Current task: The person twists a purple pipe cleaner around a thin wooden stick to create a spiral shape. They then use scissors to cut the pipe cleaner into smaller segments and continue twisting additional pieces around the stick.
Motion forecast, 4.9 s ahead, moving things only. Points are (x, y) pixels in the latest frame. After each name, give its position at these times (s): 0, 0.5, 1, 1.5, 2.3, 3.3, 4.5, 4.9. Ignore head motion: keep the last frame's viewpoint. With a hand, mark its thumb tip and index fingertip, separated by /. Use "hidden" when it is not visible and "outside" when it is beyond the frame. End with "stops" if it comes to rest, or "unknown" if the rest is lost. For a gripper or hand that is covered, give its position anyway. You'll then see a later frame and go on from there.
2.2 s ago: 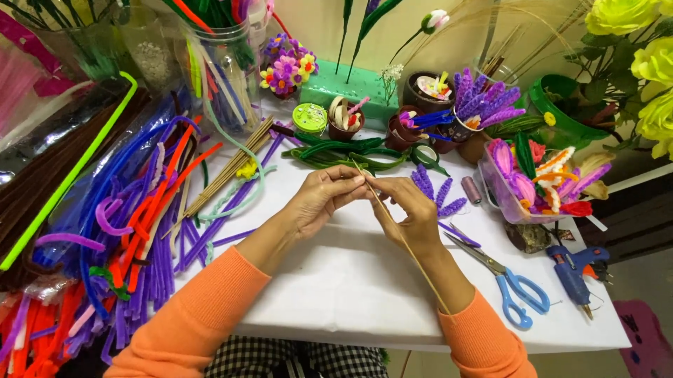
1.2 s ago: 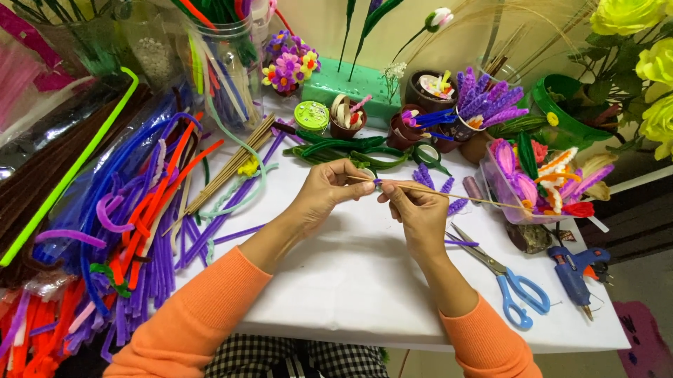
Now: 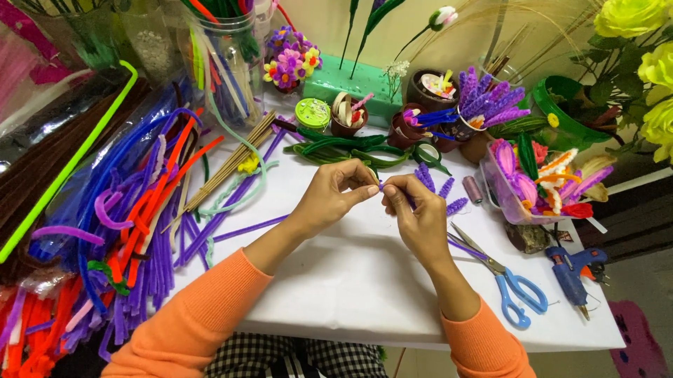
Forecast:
thin wooden stick: (421, 216) (428, 214) (446, 167) (452, 189) (440, 184) (423, 196) (426, 188) (425, 194)
purple pipe cleaner: (447, 237) (446, 232) (408, 107) (448, 145) (461, 197) (413, 196) (452, 214) (452, 220)
left hand: (380, 190)/(378, 185) (372, 194)/(372, 195) (369, 180)/(375, 189) (381, 191)/(384, 199) (374, 185)/(383, 187) (377, 198)/(385, 200) (374, 184)/(383, 182) (371, 194)/(385, 192)
right hand: (389, 186)/(382, 193) (381, 193)/(374, 193) (403, 189)/(403, 191) (388, 187)/(384, 173) (390, 184)/(385, 187) (391, 193)/(389, 192) (392, 183)/(389, 184) (391, 185)/(387, 187)

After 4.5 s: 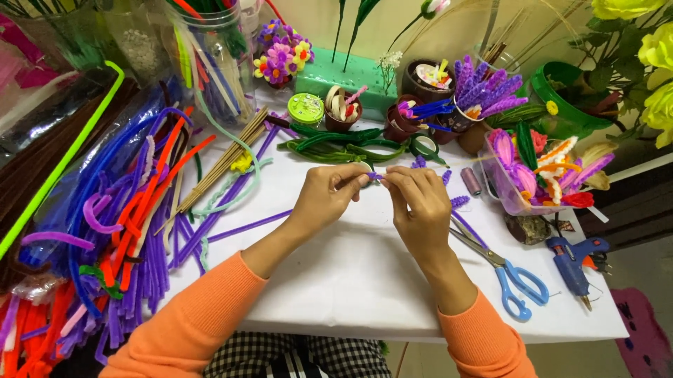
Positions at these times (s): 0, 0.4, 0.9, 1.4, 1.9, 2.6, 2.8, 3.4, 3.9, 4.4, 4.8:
thin wooden stick: (421, 181) (420, 187) (420, 186) (459, 171) (433, 163) (420, 191) (414, 198) (412, 187) (451, 140) (445, 161) (415, 185)
purple pipe cleaner: (447, 207) (447, 213) (409, 157) (414, 148) (456, 197) (438, 190) (437, 195) (394, 185) (383, 115) (412, 169) (440, 202)
left hand: (367, 178)/(377, 175) (365, 189)/(379, 186) (370, 189)/(378, 188) (373, 181)/(382, 186) (367, 175)/(376, 174) (356, 189)/(364, 193) (358, 194)/(366, 198) (360, 198)/(371, 199) (367, 176)/(370, 191) (368, 178)/(372, 185) (360, 183)/(366, 186)
right hand: (386, 177)/(382, 178) (384, 179)/(381, 181) (389, 174)/(385, 169) (387, 176)/(386, 150) (392, 173)/(391, 174) (376, 186)/(377, 188) (371, 191)/(372, 194) (374, 193)/(380, 182) (375, 183)/(386, 143) (375, 183)/(378, 181) (386, 175)/(383, 179)

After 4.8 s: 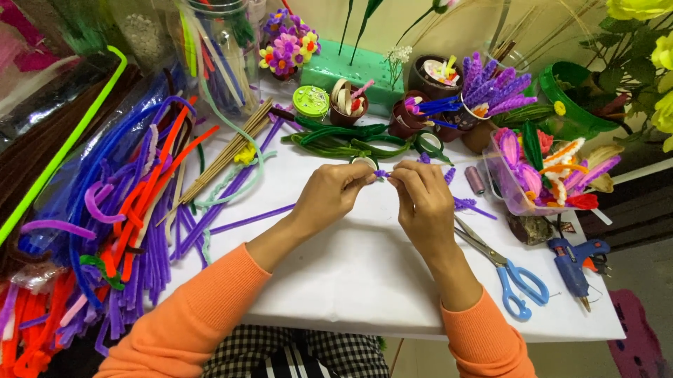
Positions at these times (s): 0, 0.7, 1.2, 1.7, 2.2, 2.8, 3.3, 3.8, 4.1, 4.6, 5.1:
thin wooden stick: (423, 182) (419, 191) (456, 165) (446, 153) (436, 135) (446, 158) (419, 191) (421, 190) (426, 184) stops
purple pipe cleaner: (448, 200) (398, 181) (428, 119) (383, 170) (457, 152) (473, 167) (440, 150) (371, 116) (398, 134) (386, 152) (353, 137)
left hand: (367, 179)/(373, 182) (367, 187)/(378, 190) (381, 180)/(385, 191) (373, 171)/(380, 173) (361, 164)/(366, 174) (373, 180)/(378, 191) (361, 187)/(374, 189) (364, 192)/(372, 190) (360, 183)/(371, 181) (360, 186)/(377, 179) (365, 188)/(368, 189)
right hand: (395, 171)/(392, 175) (386, 181)/(385, 172) (387, 175)/(395, 141) (388, 175)/(388, 172) (404, 171)/(410, 168) (391, 175)/(396, 165) (386, 177)/(384, 180) (390, 176)/(398, 174) (385, 179)/(384, 180) (379, 185)/(379, 187) (383, 184)/(384, 183)

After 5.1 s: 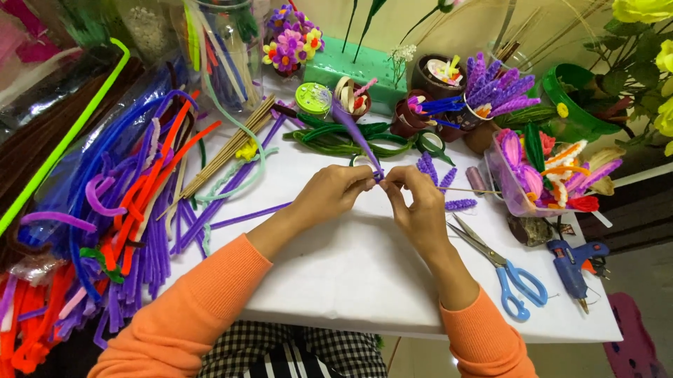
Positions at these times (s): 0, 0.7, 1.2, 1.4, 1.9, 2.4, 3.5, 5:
purple pipe cleaner: (356, 134) (412, 86) (380, 144) (378, 151) (380, 153) (399, 151) (386, 186) (446, 196)
left hand: (367, 186)/(370, 187) (363, 171)/(376, 176) (364, 171)/(382, 173) (364, 171)/(382, 173) (369, 176)/(382, 175) (367, 188)/(381, 182) (362, 178)/(370, 182) (360, 177)/(375, 176)
right hand: (385, 183)/(386, 182) (394, 177)/(386, 168) (395, 178)/(386, 173) (395, 180)/(384, 172) (399, 179)/(383, 176) (392, 188)/(385, 187) (386, 180)/(376, 173) (380, 181)/(379, 178)

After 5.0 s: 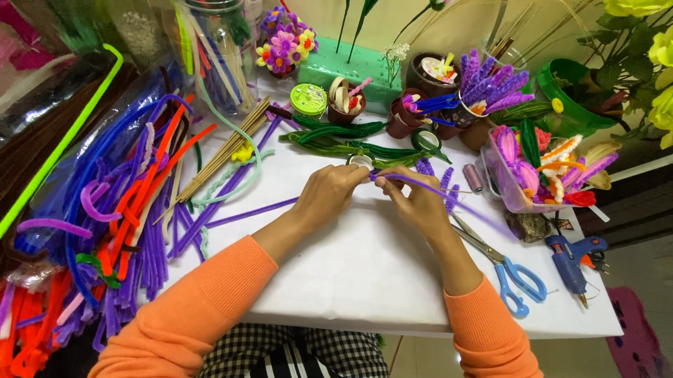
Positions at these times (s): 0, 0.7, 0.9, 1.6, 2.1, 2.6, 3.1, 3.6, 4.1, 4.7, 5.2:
thin wooden stick: (424, 186) (420, 199) (421, 197) (427, 186) (435, 184) (435, 183) (436, 181) (433, 181) (432, 181) (427, 189) (431, 171)
purple pipe cleaner: (442, 194) (428, 160) (446, 143) (372, 141) (384, 159) (386, 178) (390, 189) (398, 192) (398, 191) (385, 193) (405, 210)
left hand: (356, 177)/(370, 175) (359, 187)/(370, 190) (357, 185)/(371, 183) (361, 172)/(372, 175) (362, 175)/(379, 177) (359, 173)/(374, 172) (360, 172)/(374, 173) (362, 172)/(375, 173) (361, 173)/(376, 171) (363, 182)/(373, 182) (354, 173)/(370, 169)
right hand: (375, 181)/(374, 178) (372, 186)/(378, 196) (381, 177)/(382, 197) (385, 177)/(378, 173) (394, 178)/(390, 179) (386, 182)/(383, 174) (389, 178)/(380, 172) (388, 178)/(379, 173) (386, 174)/(383, 178) (386, 178)/(380, 183) (383, 174)/(380, 168)

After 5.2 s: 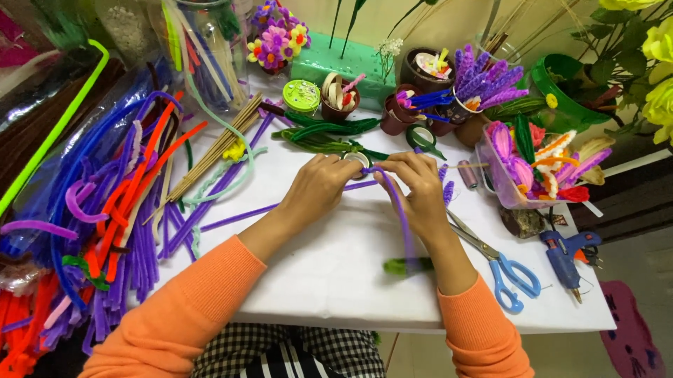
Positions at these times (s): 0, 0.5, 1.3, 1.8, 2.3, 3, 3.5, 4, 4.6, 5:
thin wooden stick: (426, 168) (403, 114) (394, 111) (389, 109) (421, 125) (447, 156) (437, 153) (437, 156) (434, 124) (436, 134)
purple pipe cleaner: (400, 208) (387, 182) (349, 69) (423, 163) (426, 208) (422, 231) (428, 132) (381, 123) (378, 166) (379, 165)
green pipe cleaner leaf: (407, 267) (407, 267) (361, 158) (318, 163) stops
left hand: (348, 171)/(364, 167) (339, 155)/(340, 155) (282, 100)/(293, 111) (362, 177)/(368, 172) (374, 171)/(380, 181) (383, 181)/(383, 195) (379, 185)/(379, 192) (371, 179)/(377, 182) (366, 165)/(373, 166) (368, 166)/(375, 164)
right hand: (377, 171)/(374, 165) (422, 152)/(424, 142) (375, 155)/(380, 132) (366, 168)/(361, 163) (377, 177)/(377, 171) (391, 187)/(383, 177) (378, 174)/(382, 167) (376, 171)/(377, 161) (380, 168)/(380, 162) (394, 162)/(387, 162)

